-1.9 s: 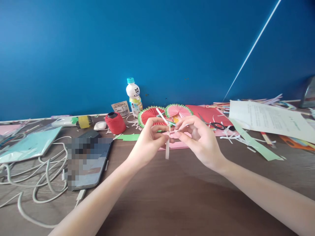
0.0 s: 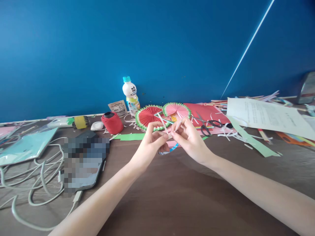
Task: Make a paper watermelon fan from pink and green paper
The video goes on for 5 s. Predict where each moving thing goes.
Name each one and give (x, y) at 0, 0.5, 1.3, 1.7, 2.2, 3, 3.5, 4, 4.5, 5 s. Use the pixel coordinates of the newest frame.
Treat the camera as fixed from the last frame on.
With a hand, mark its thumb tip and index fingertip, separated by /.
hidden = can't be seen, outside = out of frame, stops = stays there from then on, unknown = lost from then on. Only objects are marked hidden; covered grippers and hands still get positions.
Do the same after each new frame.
thin roll of double-sided tape: (167, 142) (167, 140) (165, 142) (164, 142) (154, 129) (136, 136) (128, 139) stops
folded pink paper strip: (170, 144) (170, 144) (170, 144) (170, 144) (170, 144) (161, 147) (165, 149) (165, 150) (166, 151) (167, 153)
white piece of double-sided tape: (163, 123) (162, 122) (160, 124) (160, 123) (189, 121) (177, 127) (173, 130) (174, 130) hidden hidden
left hand: (169, 135)/(163, 128) (166, 134)/(162, 127) (164, 136)/(160, 126) (164, 134)/(160, 123) (148, 123)/(146, 114) (140, 137)/(141, 132) (155, 157)/(155, 154) (154, 157)/(157, 155) (159, 160)/(157, 158) (159, 159)/(158, 160)
right hand: (172, 132)/(179, 132) (173, 132)/(180, 131) (170, 137)/(177, 134) (171, 137)/(180, 135) (180, 127)/(186, 123) (173, 147)/(160, 140) (171, 150)/(163, 135) (174, 153)/(162, 136) (173, 153)/(163, 136) (175, 155)/(164, 139)

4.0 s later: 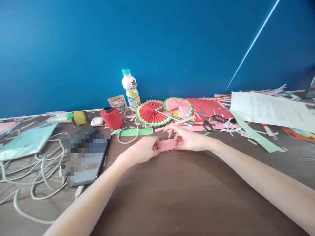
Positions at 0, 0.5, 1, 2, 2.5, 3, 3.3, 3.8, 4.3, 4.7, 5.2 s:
folded pink paper strip: (167, 145) (168, 146) (169, 148) (171, 147) (171, 147) (177, 142) (177, 149) (176, 149) (182, 142) stops
white piece of double-sided tape: (176, 125) hidden hidden hidden hidden (175, 126) (168, 139) (168, 141) (166, 148) stops
left hand: (155, 152)/(158, 150) (160, 155)/(159, 154) (160, 154)/(159, 156) (157, 152)/(159, 157) (156, 148)/(161, 152) (165, 155)/(169, 156) (182, 169)/(182, 157) (181, 186)/(179, 164) (182, 188)/(179, 165) stops
right hand: (175, 148)/(163, 131) (174, 149)/(165, 131) (176, 150)/(165, 134) (178, 149)/(162, 127) (180, 148)/(163, 126) (174, 133)/(169, 125) (165, 139)/(165, 138) (166, 146)/(165, 143) (163, 156)/(162, 151) stops

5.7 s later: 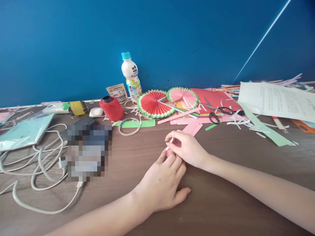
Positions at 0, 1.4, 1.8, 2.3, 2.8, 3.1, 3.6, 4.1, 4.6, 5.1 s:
thin roll of double-sided tape: (129, 126) (129, 126) (129, 126) (129, 126) (129, 126) (129, 126) (129, 126) (125, 129) (140, 136) (144, 137)
folded pink paper strip: (188, 133) (173, 147) (175, 146) (177, 145) (179, 145) (180, 144) (180, 143) (178, 146) stops
green paper strip: (134, 123) (134, 123) (134, 123) (134, 123) (134, 123) (134, 123) (134, 123) (127, 126) (139, 131) (148, 132)
left hand: (190, 191)/(183, 164) (191, 190)/(185, 160) (191, 190)/(185, 159) (191, 190)/(185, 160) (182, 175)/(185, 161) (171, 165)/(184, 153) (176, 162)/(183, 156) (175, 162)/(181, 160) (175, 161)/(172, 156) (175, 162)/(166, 148)
right hand: (169, 143)/(167, 143) (172, 140)/(171, 143) (176, 138)/(173, 139) (180, 135)/(176, 134) (181, 136)/(176, 135) (179, 138)/(174, 138) (150, 118)/(143, 120) (139, 132)/(140, 132) (156, 138)/(157, 139) (164, 132)/(163, 134)

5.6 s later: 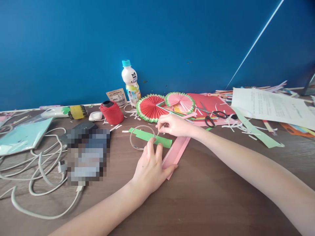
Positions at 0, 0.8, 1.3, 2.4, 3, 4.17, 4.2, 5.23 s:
thin roll of double-sided tape: (143, 138) (144, 135) (147, 133) stops
folded pink paper strip: (176, 151) (176, 151) (182, 147) (181, 152) stops
white piece of double-sided tape: (170, 151) (170, 151) (177, 145) (175, 149) (175, 148) (178, 144) stops
left hand: (174, 165)/(162, 149) (172, 161)/(162, 141) (175, 165)/(177, 160) (174, 165)/(177, 153) stops
right hand: (161, 128)/(162, 130) (182, 138)/(183, 141) (185, 138)/(189, 141) (177, 145)/(181, 147) (177, 144)/(181, 146) (187, 137)/(186, 140) (187, 136)/(186, 140) (184, 137)/(189, 140)

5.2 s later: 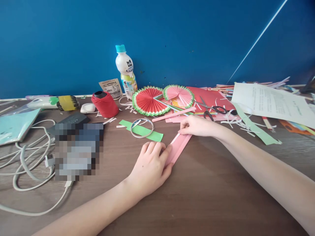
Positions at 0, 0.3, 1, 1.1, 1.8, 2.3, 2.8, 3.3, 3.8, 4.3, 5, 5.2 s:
folded pink paper strip: (177, 147) (177, 147) (178, 146) (177, 147) (176, 147) (175, 147) (170, 153) (169, 147) (169, 148) (172, 147) stops
left hand: (169, 162)/(172, 149) (169, 162)/(171, 149) (169, 162)/(172, 148) (169, 162)/(172, 148) (166, 159)/(171, 147) (163, 158)/(171, 146) (165, 154)/(164, 150) (161, 153)/(159, 158) (157, 151)/(161, 154) (161, 155)/(169, 154) (171, 166)/(172, 149) (171, 166)/(172, 149)
right hand: (181, 133)/(185, 135) (180, 132)/(185, 134) (180, 129)/(189, 131) (177, 134)/(188, 133) (194, 111)/(199, 119) (188, 133)/(184, 134) (174, 156)/(179, 156) (177, 149)/(175, 153) (175, 144)/(177, 147) (175, 141)/(175, 145) stops

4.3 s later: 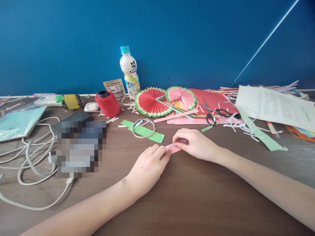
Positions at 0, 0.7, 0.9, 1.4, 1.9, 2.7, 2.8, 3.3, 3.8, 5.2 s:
left hand: (161, 157)/(169, 156) (171, 168)/(173, 151) stops

